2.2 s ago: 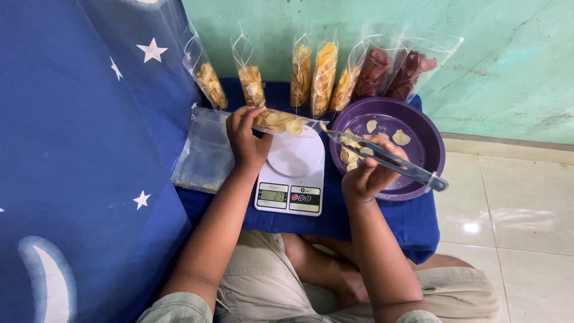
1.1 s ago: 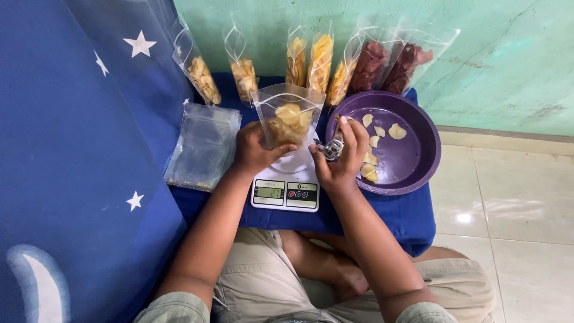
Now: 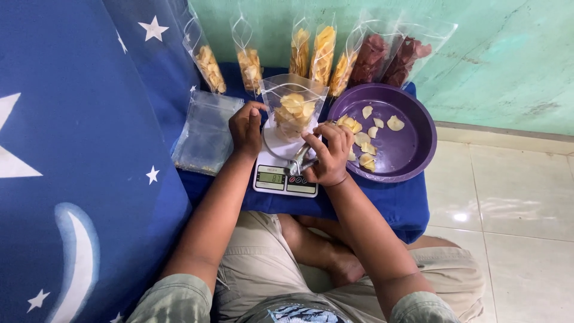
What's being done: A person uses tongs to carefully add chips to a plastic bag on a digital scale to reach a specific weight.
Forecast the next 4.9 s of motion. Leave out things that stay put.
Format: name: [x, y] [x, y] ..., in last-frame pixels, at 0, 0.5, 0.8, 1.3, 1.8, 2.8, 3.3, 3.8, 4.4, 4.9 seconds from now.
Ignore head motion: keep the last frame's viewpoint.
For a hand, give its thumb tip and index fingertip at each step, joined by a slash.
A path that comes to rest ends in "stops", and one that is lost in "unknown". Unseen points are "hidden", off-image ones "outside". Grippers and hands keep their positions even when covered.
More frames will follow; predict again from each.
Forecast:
clear zip bag of pale chips: [292, 110] [293, 109] [291, 111] [293, 110] [293, 110] [293, 110] [293, 110] [293, 111] [277, 107] [276, 104]
grey-green metal tongs: [307, 154] [305, 157] [303, 159] [299, 171] [300, 170] [301, 165] [312, 165] [364, 152] [349, 137] [357, 129]
left hand: [253, 112]/[267, 112] [267, 121]/[270, 118] [287, 134]/[268, 123] [287, 134]/[271, 121] [287, 134]/[271, 121] [292, 140]/[274, 123] [302, 146]/[284, 114] [299, 143]/[284, 121] [281, 114]/[264, 99] [274, 113]/[258, 94]
right hand: [301, 155]/[300, 132] [313, 143]/[302, 133] [307, 148]/[301, 138] [295, 151]/[307, 160] [299, 147]/[311, 161] [297, 154]/[305, 150] [300, 153]/[313, 148] [347, 156]/[356, 131] [322, 124]/[354, 110] [329, 125]/[369, 107]

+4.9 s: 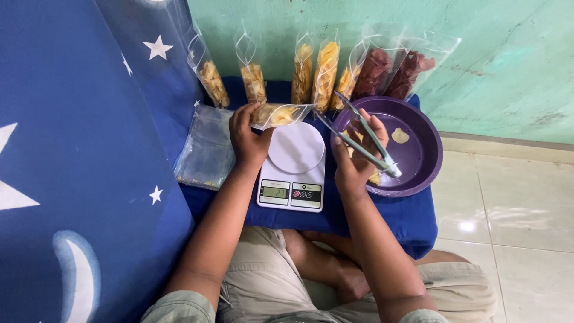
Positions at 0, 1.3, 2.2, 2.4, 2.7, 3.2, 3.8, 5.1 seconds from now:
clear zip bag of pale chips: [279, 116] [280, 123] [282, 123] [282, 122] [281, 118] [274, 113] [295, 122] [295, 125]
grey-green metal tongs: [361, 141] [346, 155] [338, 161] [355, 162] [386, 160] [361, 141] [340, 143] [331, 151]
left hand: [277, 124]/[261, 106] [273, 119]/[263, 105] [269, 122]/[263, 104] [268, 122]/[262, 103] [270, 119]/[259, 102] [293, 139]/[280, 122] [300, 157]/[286, 132] [288, 149]/[284, 121]
right hand: [332, 137]/[373, 118] [320, 157]/[356, 129] [315, 155]/[328, 141] [331, 157]/[354, 144] [359, 148]/[405, 141] [345, 132]/[383, 113] [322, 139]/[364, 118] [313, 150]/[344, 124]

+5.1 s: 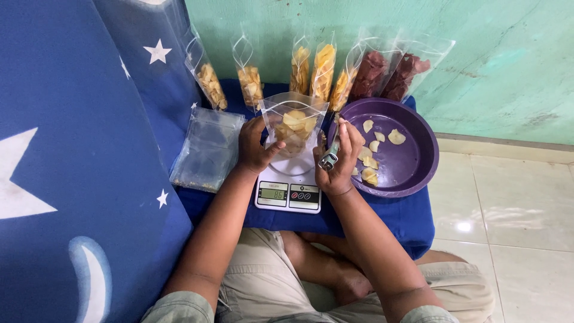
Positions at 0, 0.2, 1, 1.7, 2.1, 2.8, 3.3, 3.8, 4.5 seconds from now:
grey-green metal tongs: [330, 151] [330, 152] [323, 154] [320, 156] [320, 156] [318, 155] [317, 155] stops
left hand: [287, 150]/[282, 121] [292, 148]/[282, 123] [290, 146]/[282, 127] [272, 139]/[276, 140] [274, 138]/[274, 143] [275, 139]/[274, 143] [275, 139]/[275, 142] [291, 150]/[280, 137] [300, 152]/[281, 132]
right hand: [312, 150]/[343, 124] [313, 150]/[340, 125] [309, 150]/[332, 127] [307, 150]/[328, 128] [307, 149]/[328, 128] [304, 149]/[325, 128] [304, 146]/[324, 127] [303, 146]/[323, 128] [299, 147]/[323, 126]

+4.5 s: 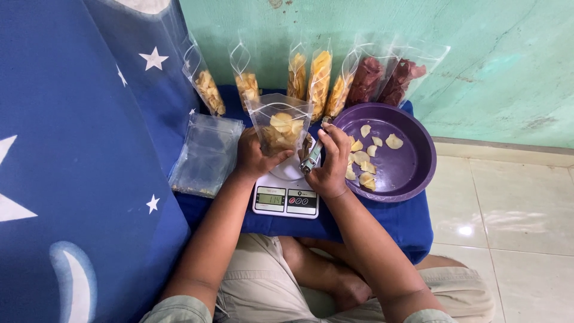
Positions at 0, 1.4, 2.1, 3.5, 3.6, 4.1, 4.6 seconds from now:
grey-green metal tongs: [311, 155] [313, 154] [344, 150] [351, 156] [346, 157] [339, 155] [355, 154]
left hand: [297, 155]/[278, 136] [292, 143]/[271, 128] [276, 132]/[267, 115] [269, 127]/[264, 114] stops
right hand: [296, 150]/[319, 130] [298, 149]/[321, 128] [317, 157]/[352, 129] [332, 157]/[361, 142] [329, 156]/[358, 141] [316, 155]/[342, 143] [336, 151]/[362, 148]

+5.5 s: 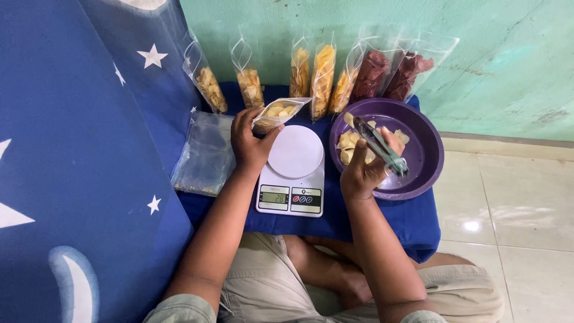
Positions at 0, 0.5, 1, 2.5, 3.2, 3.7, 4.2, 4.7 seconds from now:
clear zip bag of pale chips: [278, 114] [266, 115] [291, 127] [287, 129] stops
grey-green metal tongs: [378, 146] [348, 144] [333, 148] [316, 146] stops
left hand: [284, 126]/[264, 111] [291, 137]/[270, 123] [302, 156]/[284, 138] [268, 141]/[278, 126] [273, 141]/[280, 131] [271, 142]/[278, 130] [269, 144]/[278, 127] [275, 148]/[278, 126]
right hand: [362, 140]/[385, 131] [330, 135]/[369, 117] [316, 143]/[349, 122] [310, 148]/[324, 126] stops

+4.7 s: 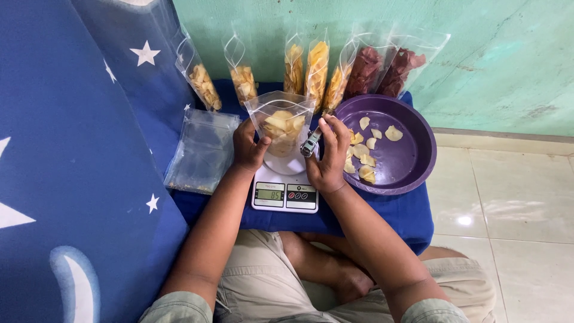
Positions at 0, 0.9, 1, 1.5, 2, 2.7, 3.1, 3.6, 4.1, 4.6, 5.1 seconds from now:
grey-green metal tongs: [311, 141] [313, 143] [313, 143] [312, 143] [312, 143] [335, 145] [335, 157] [361, 146] [341, 139] [335, 138] [361, 127]
left hand: [271, 144]/[273, 122] [275, 150]/[272, 123] [276, 150]/[272, 125] [281, 150]/[274, 123] [299, 159]/[279, 125] [267, 119]/[257, 105] [262, 117]/[258, 103] [260, 117]/[260, 104] [265, 119]/[263, 107] stops
right hand: [305, 144]/[319, 120] [301, 146]/[320, 121] [300, 146]/[319, 121] [299, 145]/[319, 120] [299, 146]/[318, 121] [312, 151]/[343, 126] [311, 169]/[349, 139] [346, 154]/[373, 132] [328, 144]/[347, 128] [319, 143]/[334, 128] [353, 131]/[367, 115]

